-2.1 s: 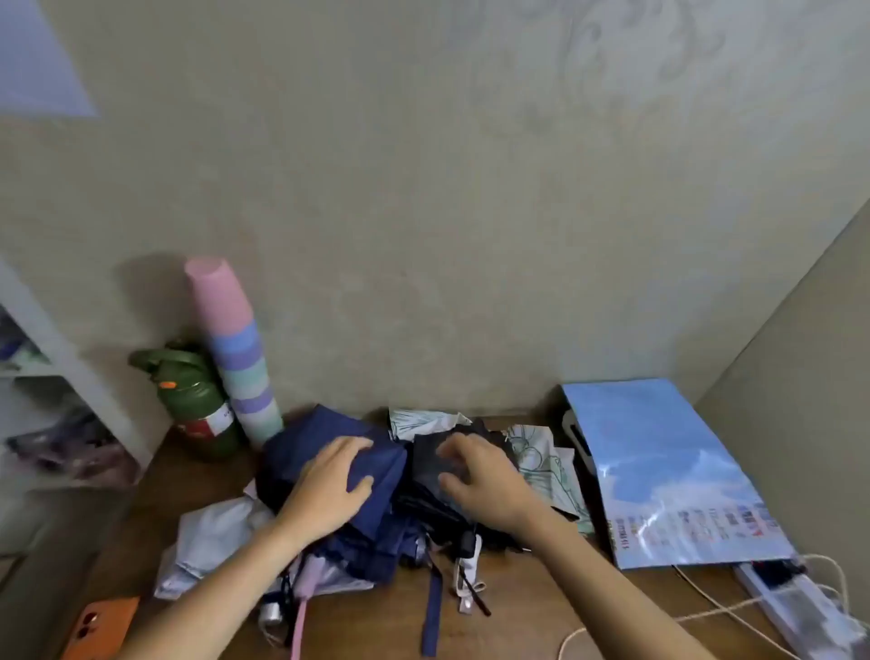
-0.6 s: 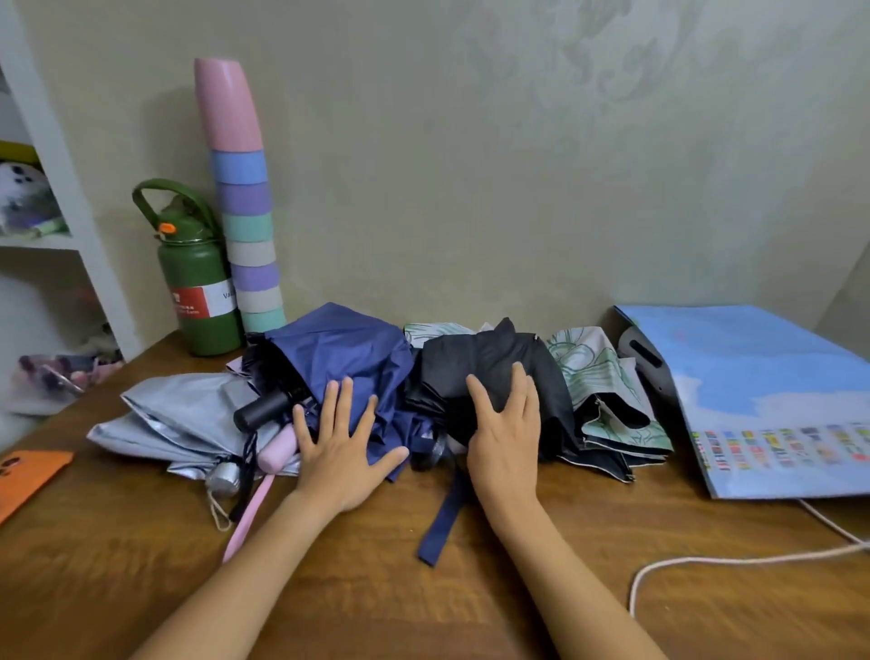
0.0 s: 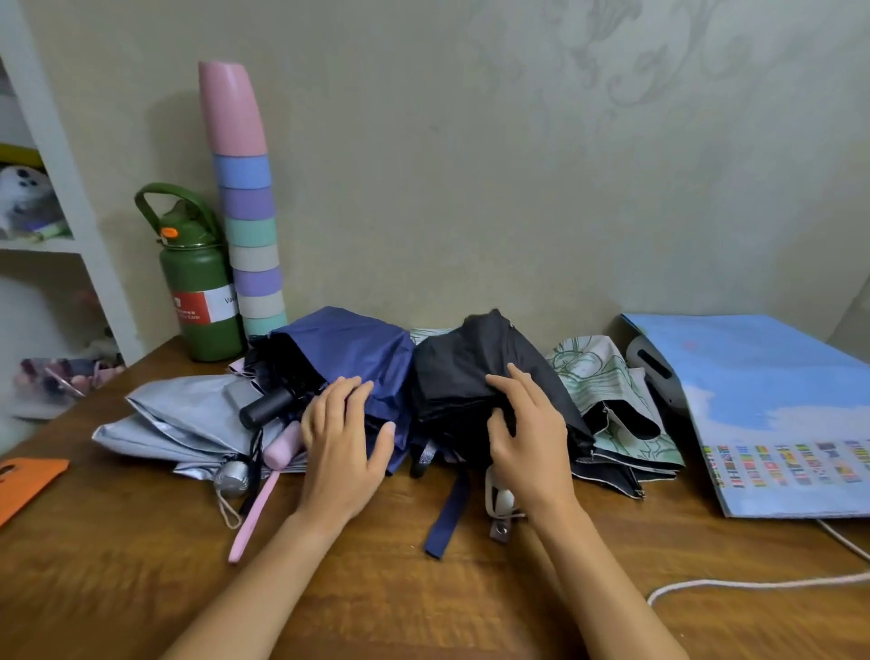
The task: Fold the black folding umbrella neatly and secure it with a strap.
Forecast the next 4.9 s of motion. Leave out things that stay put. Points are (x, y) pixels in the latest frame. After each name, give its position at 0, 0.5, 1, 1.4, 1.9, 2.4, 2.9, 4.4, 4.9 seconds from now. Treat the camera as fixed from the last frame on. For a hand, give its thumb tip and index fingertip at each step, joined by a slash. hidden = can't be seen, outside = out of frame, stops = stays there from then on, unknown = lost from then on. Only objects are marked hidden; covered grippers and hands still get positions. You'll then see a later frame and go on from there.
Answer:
black folding umbrella: (487, 388) (437, 445) (438, 447) (450, 414) (412, 459) (418, 457) (435, 424) (391, 442) (418, 433)
left hand: (388, 421)/(374, 390) (379, 419)/(355, 403) (367, 413)/(372, 419) (319, 398)/(353, 429) (324, 382)/(376, 400) (316, 384)/(378, 404) (360, 387)/(401, 403) (323, 459)/(328, 474) (370, 448)/(384, 413)
right hand: (499, 411)/(488, 376) (470, 508)/(436, 455) (478, 507)/(478, 436) (513, 480)/(496, 412) (477, 514)/(448, 443) (463, 503)/(442, 440) (443, 449)/(435, 451) (443, 501)/(436, 464) (491, 470)/(494, 416)

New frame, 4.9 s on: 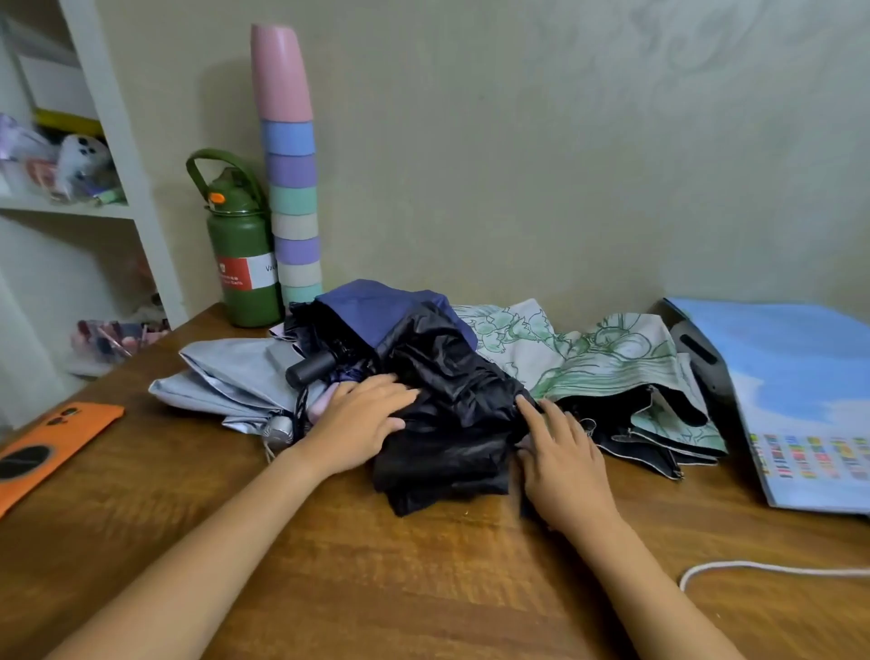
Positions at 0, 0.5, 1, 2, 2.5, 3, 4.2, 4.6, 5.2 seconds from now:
black folding umbrella: (449, 406) (448, 405) (447, 391) (445, 388) (448, 386) (448, 391) (448, 404) stops
left hand: (403, 415)/(417, 383) (405, 420)/(421, 393) (359, 425)/(368, 433) (418, 451)/(404, 433) (407, 436)/(423, 429) (427, 459)/(446, 447) (424, 477)/(401, 436) (415, 491)/(422, 433) (437, 499)/(435, 438)
right hand: (523, 443)/(528, 391) (505, 481)/(464, 427) (518, 423)/(518, 441) (475, 446)/(473, 415) (458, 458)/(471, 421) (469, 483)/(475, 445) (484, 467)/(490, 399) (482, 484)/(474, 454) (462, 509)/(450, 456)

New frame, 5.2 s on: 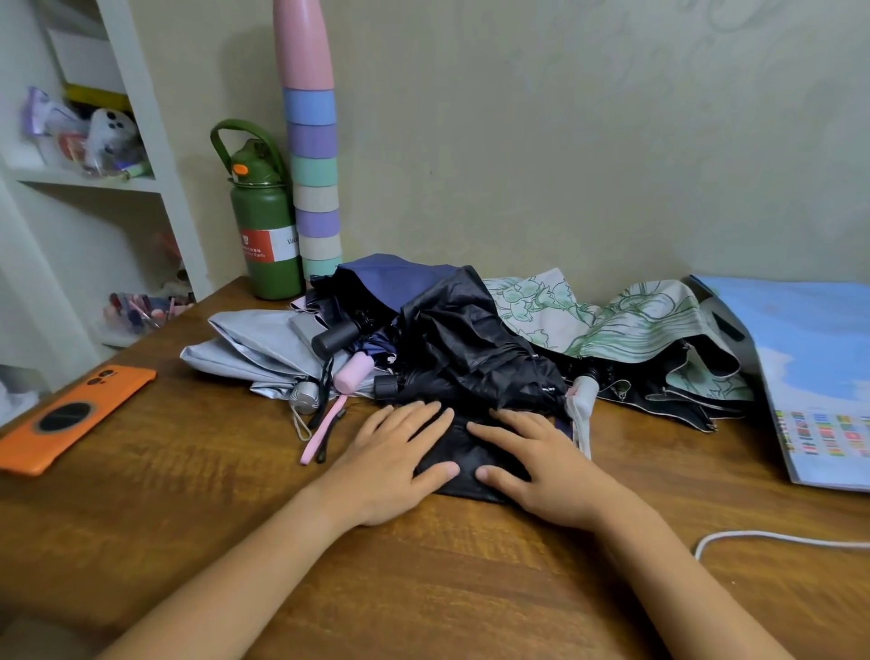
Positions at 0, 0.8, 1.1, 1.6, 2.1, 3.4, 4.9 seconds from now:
left hand: (454, 463)/(453, 406) (389, 416)/(384, 387) (388, 400)/(417, 380) (420, 400)/(424, 390) (444, 459)/(461, 442) (445, 465)/(450, 427) (392, 428)/(393, 428)
right hand: (478, 473)/(467, 425) (499, 437)/(499, 404) (491, 451)/(495, 441) (502, 424)/(502, 406) (499, 421)/(504, 369) (482, 486)/(499, 488) (495, 432)/(505, 443)

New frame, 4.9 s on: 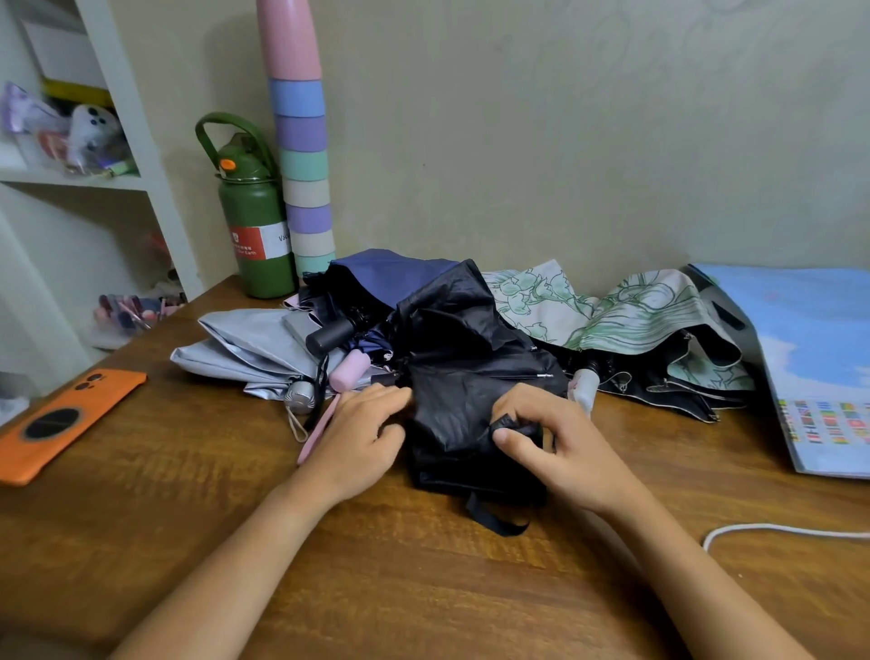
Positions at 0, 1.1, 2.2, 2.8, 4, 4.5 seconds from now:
left hand: (390, 426)/(392, 427) (465, 458)/(469, 398) (463, 467)/(467, 395) (419, 438)/(411, 437) (435, 421)/(399, 449) (424, 401)/(415, 447)
right hand: (496, 429)/(506, 440) (478, 436)/(460, 400) (486, 469)/(472, 459) (483, 452)/(526, 483) (485, 469)/(480, 443) (480, 453)/(489, 456)

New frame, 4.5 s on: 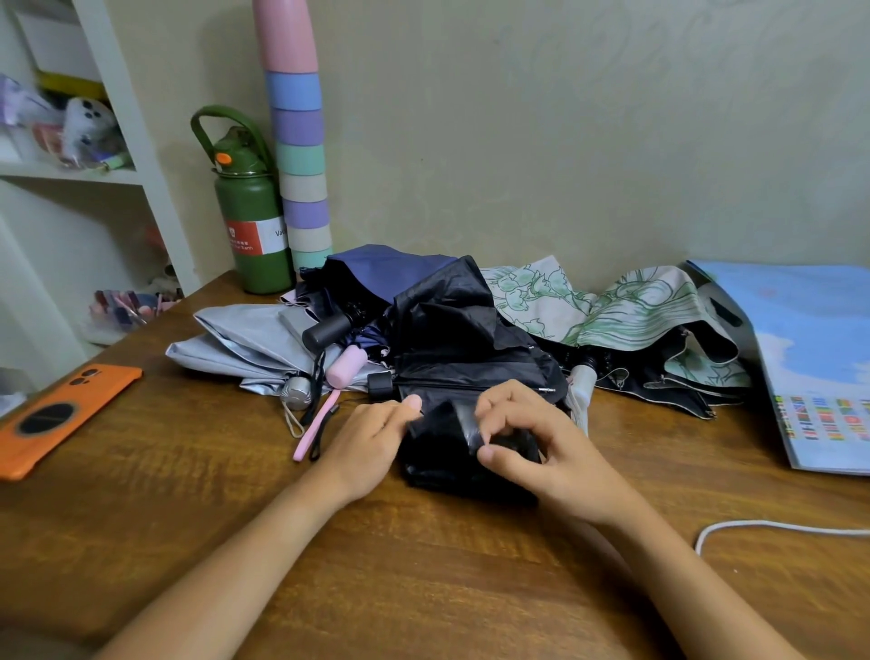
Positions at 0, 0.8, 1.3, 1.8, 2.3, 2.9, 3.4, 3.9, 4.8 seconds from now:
left hand: (420, 397)/(411, 442) (434, 466)/(445, 399) (432, 482)/(438, 402) (435, 481)/(442, 404) (436, 481)/(439, 402) (436, 481)/(424, 402) (406, 427)/(409, 422) (422, 463)/(423, 453) (421, 480)/(393, 480)
right hand: (476, 448)/(485, 452) (479, 475)/(475, 430) (489, 480)/(483, 410) (487, 379)/(511, 329) (477, 427)/(507, 369) (486, 455)/(494, 449) (475, 478)/(484, 468) (481, 478)/(485, 473) (485, 501)/(487, 500)

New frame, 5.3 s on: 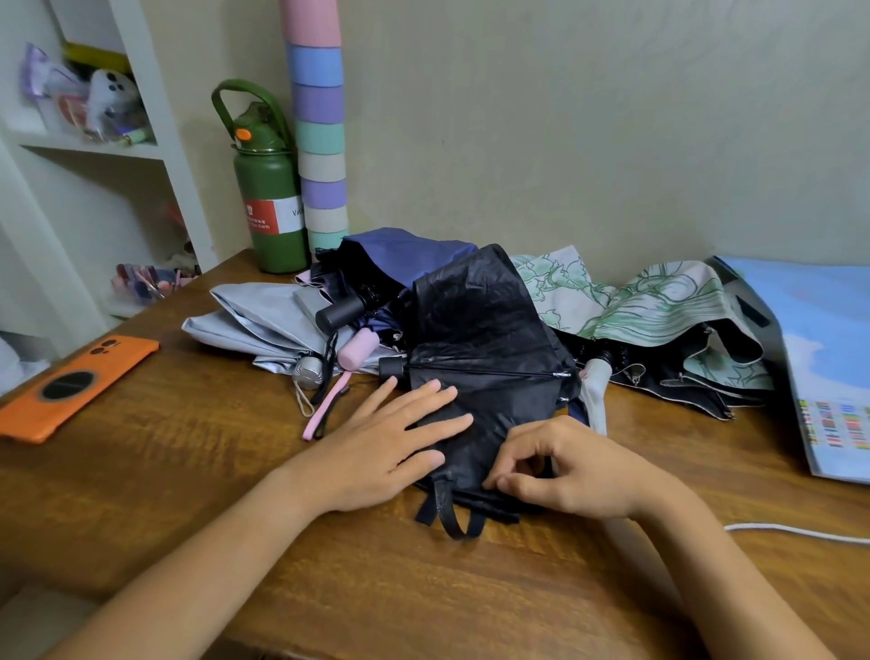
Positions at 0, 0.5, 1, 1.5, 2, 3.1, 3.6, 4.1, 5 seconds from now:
black folding umbrella: (483, 376) (481, 372) (482, 370) (486, 370) (485, 369) (487, 371) (479, 371) (478, 385) (477, 394)
left hand: (441, 450)/(472, 416) (441, 453)/(471, 413) (450, 462)/(474, 408) (466, 474)/(479, 443) (467, 458)/(477, 446) (495, 475)/(482, 448) (494, 490)/(489, 479) (456, 499)/(505, 526) (413, 377)/(407, 351)
right hand: (499, 483)/(492, 487) (455, 603)/(426, 583) (484, 504)/(490, 490) (502, 465)/(485, 466) (481, 495)/(484, 454) (494, 425)/(498, 435) (517, 366)/(520, 329) (509, 368)/(529, 319) (499, 416)/(521, 391)

